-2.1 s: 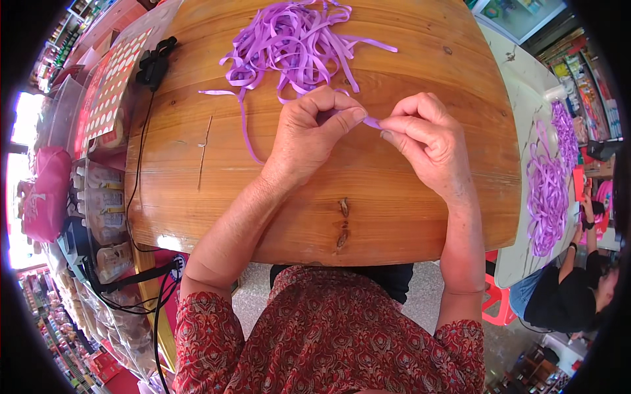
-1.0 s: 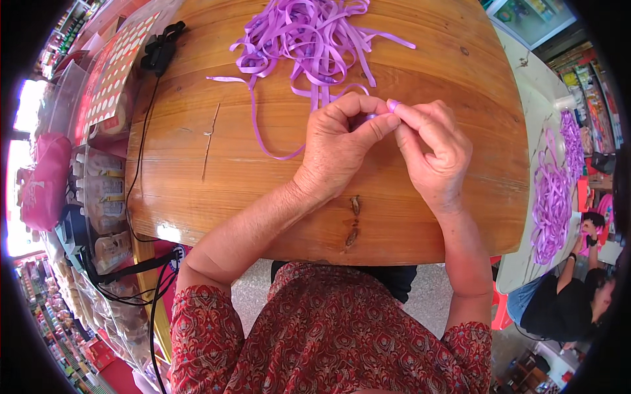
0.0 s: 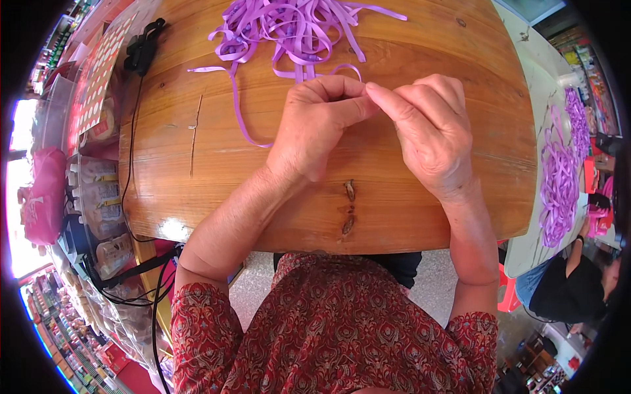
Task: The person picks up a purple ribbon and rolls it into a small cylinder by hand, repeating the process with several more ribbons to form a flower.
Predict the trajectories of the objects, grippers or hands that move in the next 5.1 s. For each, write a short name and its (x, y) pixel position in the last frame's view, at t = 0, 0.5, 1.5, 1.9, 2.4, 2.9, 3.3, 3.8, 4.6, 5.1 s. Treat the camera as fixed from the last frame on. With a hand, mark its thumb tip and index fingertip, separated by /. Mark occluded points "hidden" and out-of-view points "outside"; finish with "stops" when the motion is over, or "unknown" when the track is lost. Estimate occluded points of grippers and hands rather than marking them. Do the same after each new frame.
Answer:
purple ribbon with plastic clasp ends: (363, 87) (387, 96) (387, 87) (386, 90) (392, 97) (388, 96) (395, 100) (401, 102) (386, 94) (385, 93)
left hand: (374, 97)/(372, 97) (386, 101)/(382, 99) (378, 92)/(382, 84) (379, 92)/(383, 84) (384, 104)/(388, 94) (379, 99)/(383, 91) (385, 109)/(389, 97) (389, 112)/(392, 96) (387, 106)/(389, 104) (371, 91)/(368, 88)
right hand: (393, 109)/(379, 88) (403, 99)/(402, 74) (402, 103)/(391, 91) (404, 102)/(401, 86) (408, 103)/(407, 94) (403, 110)/(402, 95) (410, 111)/(411, 103) (414, 103)/(417, 86) (403, 114)/(401, 93) (409, 107)/(409, 71)

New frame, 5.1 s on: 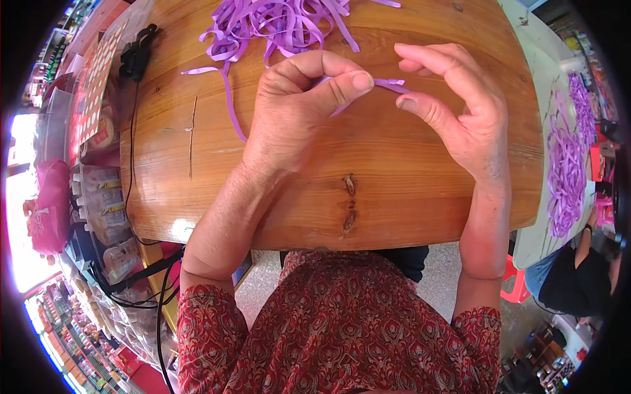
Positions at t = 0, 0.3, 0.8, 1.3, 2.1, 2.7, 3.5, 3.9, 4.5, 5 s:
purple ribbon with plastic clasp ends: (379, 83) (384, 86) (391, 78) (379, 47) (366, 93) (347, 60) (404, 74) (384, 55) (406, 133) (365, 124)
left hand: (364, 82)/(361, 79) (374, 87)/(370, 85) (389, 104)/(384, 98) (343, 63)/(341, 57) (388, 109)/(384, 99) (321, 69)/(322, 68) (171, 89)/(180, 91) (156, 78)/(164, 68) (294, 73)/(311, 56) (335, 102)/(350, 95)
right hand: (406, 96)/(402, 58) (397, 109)/(395, 68) (434, 75)/(440, 73) (582, 91)/(580, 81) (388, 106)/(383, 73) (488, 79)/(489, 72) (588, 173)/(589, 167) (582, 155)/(579, 143) (538, 91)/(538, 75) (394, 106)/(393, 61)

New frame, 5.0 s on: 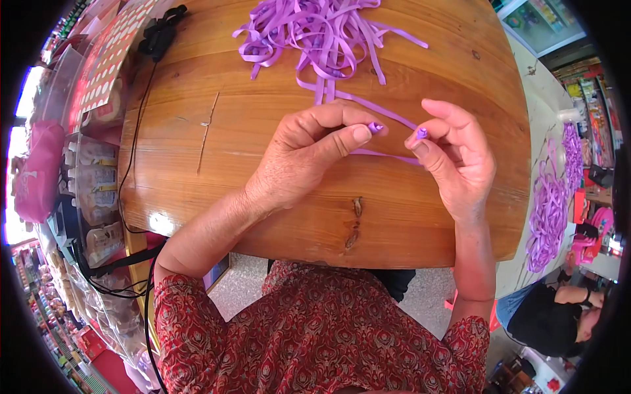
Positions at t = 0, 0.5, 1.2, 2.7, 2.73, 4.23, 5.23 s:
purple ribbon with plastic clasp ends: (386, 155) (398, 167) (398, 187) (381, 167) (381, 167) (367, 165) (387, 161)
left hand: (366, 131)/(378, 126) (381, 164)/(387, 169) (386, 183)/(379, 192) (377, 181)/(389, 157) (378, 182)/(389, 157) (379, 172)/(379, 160) (366, 168)/(374, 161)
right hand: (414, 143)/(421, 103) (381, 186)/(387, 143) (387, 196)/(400, 178) (393, 167)/(396, 134) (393, 168)/(396, 135) (385, 180)/(390, 156) (395, 168)/(398, 150)

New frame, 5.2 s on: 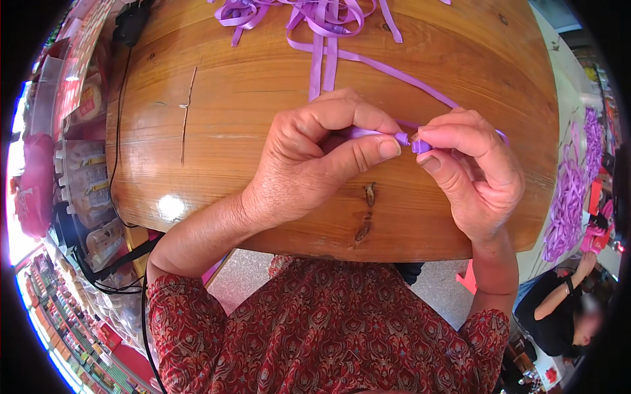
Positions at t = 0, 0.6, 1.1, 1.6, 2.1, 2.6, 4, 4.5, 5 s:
purple ribbon with plastic clasp ends: (409, 143) (408, 150) (409, 160) (413, 173) (419, 160) (413, 156) (430, 150) (417, 157) (405, 141)
left hand: (381, 150)/(391, 141) (387, 161)/(397, 149) (394, 171)/(395, 161) (399, 185)/(405, 173) (398, 167)/(408, 153) (392, 165)/(403, 145) (364, 200)/(389, 172) (397, 174)/(402, 148) (392, 156)/(399, 137)
right hand: (420, 153)/(425, 131) (413, 160)/(419, 139) (410, 171)/(422, 155) (410, 189)/(424, 168) (419, 182)/(431, 130) (415, 170)/(422, 132) (401, 177)/(404, 206) (447, 130)/(407, 187) (439, 140)/(412, 147)

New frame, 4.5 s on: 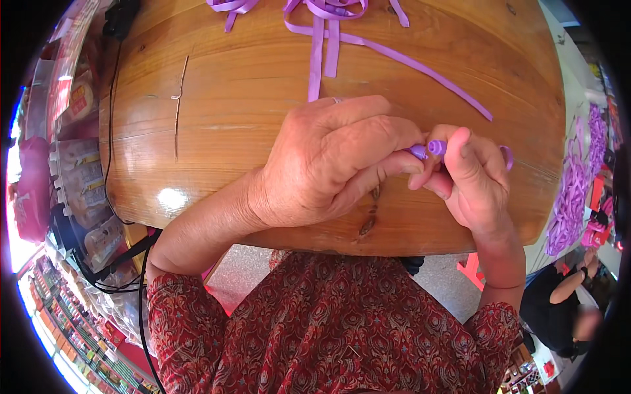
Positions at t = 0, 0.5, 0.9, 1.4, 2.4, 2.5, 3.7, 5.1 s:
purple ribbon with plastic clasp ends: (428, 150) (415, 133) (425, 127) (464, 132) (542, 259) (538, 273) (494, 180) (482, 188)
left hand: (405, 168)/(412, 140) (401, 148)/(409, 128) (410, 140)/(424, 123) (453, 153)/(473, 125) (496, 57)/(521, 57) (506, 79)/(534, 78) (474, 189)/(476, 174) (468, 202)/(470, 178)
right hand: (462, 122)/(416, 181) (453, 133)/(423, 139) (457, 144)/(435, 126) (468, 149)/(448, 143) unknown

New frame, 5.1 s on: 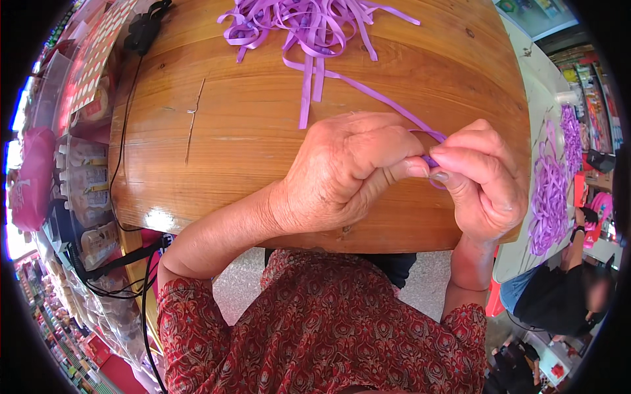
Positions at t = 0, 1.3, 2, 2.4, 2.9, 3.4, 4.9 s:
purple ribbon with plastic clasp ends: (430, 162) (428, 160) (421, 175) (409, 126) (423, 159) (414, 156) (417, 158)
left hand: (421, 174)/(420, 156) (418, 172)/(417, 159) (401, 179)/(405, 175) (396, 210)/(400, 183) (408, 179)/(409, 158) (404, 174)/(401, 149) (405, 166)/(409, 156)
right hand: (428, 170)/(438, 148) (423, 170)/(436, 134) (419, 184)/(431, 160) (417, 212)/(422, 194) (463, 169)/(422, 172) (418, 170)/(423, 143) (410, 173)/(421, 144)

